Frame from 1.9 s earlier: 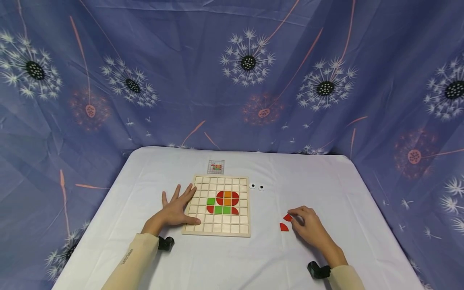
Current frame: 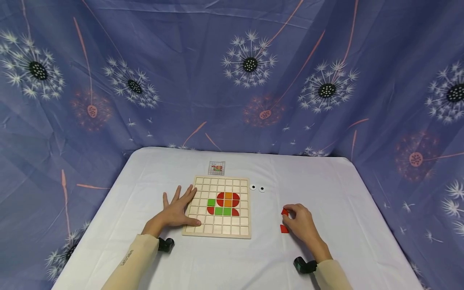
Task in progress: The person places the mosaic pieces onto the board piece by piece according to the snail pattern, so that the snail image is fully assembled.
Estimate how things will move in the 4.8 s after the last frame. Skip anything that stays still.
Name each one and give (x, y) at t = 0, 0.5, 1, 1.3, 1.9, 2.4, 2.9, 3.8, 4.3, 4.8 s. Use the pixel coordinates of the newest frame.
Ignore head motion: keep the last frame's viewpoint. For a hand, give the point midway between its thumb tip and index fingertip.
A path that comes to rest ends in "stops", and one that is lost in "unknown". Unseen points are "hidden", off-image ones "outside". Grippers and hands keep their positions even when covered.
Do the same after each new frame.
red quarter-circle mosaic piece: (285, 212) (262, 201) (233, 199) (222, 196) (212, 195) stops
left hand: (197, 206) (198, 204) (201, 199) (201, 198) (199, 204) (199, 204) unknown
right hand: (286, 214) (260, 204) (231, 200) (220, 197) (210, 196) (208, 198) (210, 202) (273, 222) (280, 229) (284, 227)

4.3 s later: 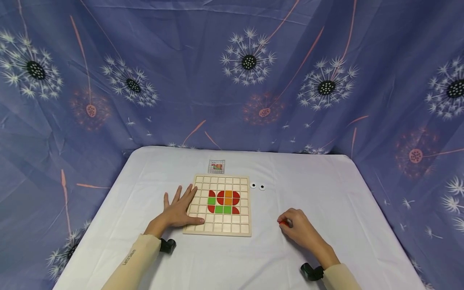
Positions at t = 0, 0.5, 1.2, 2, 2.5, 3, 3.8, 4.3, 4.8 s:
red quarter-circle mosaic piece: (283, 222) (284, 222) (281, 219) (268, 211) (255, 204) (236, 196) (215, 188) (210, 189) (206, 192)
right hand: (280, 227) (284, 225) (282, 224) (268, 215) (253, 206) (233, 201) (213, 190) (207, 190) (203, 195)

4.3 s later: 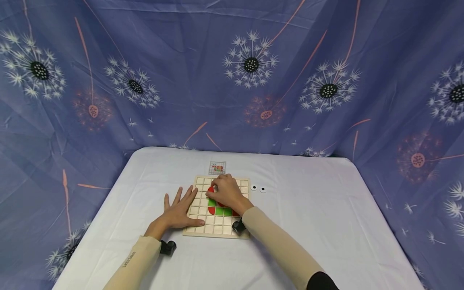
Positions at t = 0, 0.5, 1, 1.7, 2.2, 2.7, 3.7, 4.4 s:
right hand: (208, 192) (204, 196) (204, 197) (204, 197) (210, 192) (244, 187) (270, 193) (268, 194)

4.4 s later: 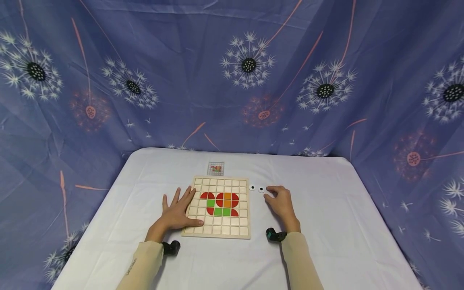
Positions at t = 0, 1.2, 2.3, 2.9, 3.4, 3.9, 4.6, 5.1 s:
white eye piece with black pupil: (261, 189) (258, 187) (228, 186) (216, 187) (213, 188) stops
right hand: (267, 194) (258, 189) (226, 188) (214, 189) (210, 190) (211, 189) (248, 180) (256, 184)

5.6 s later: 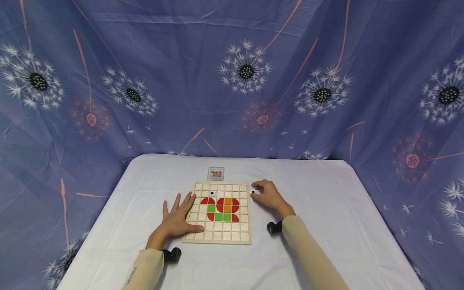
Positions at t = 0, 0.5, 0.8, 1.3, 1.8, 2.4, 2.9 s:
white eye piece with black pupil: (253, 192) (253, 191) (254, 189) (241, 187) (219, 190) (208, 192) (205, 193)
right hand: (251, 192) (251, 193) (251, 191) (237, 188) (215, 192) (204, 194) (202, 195)

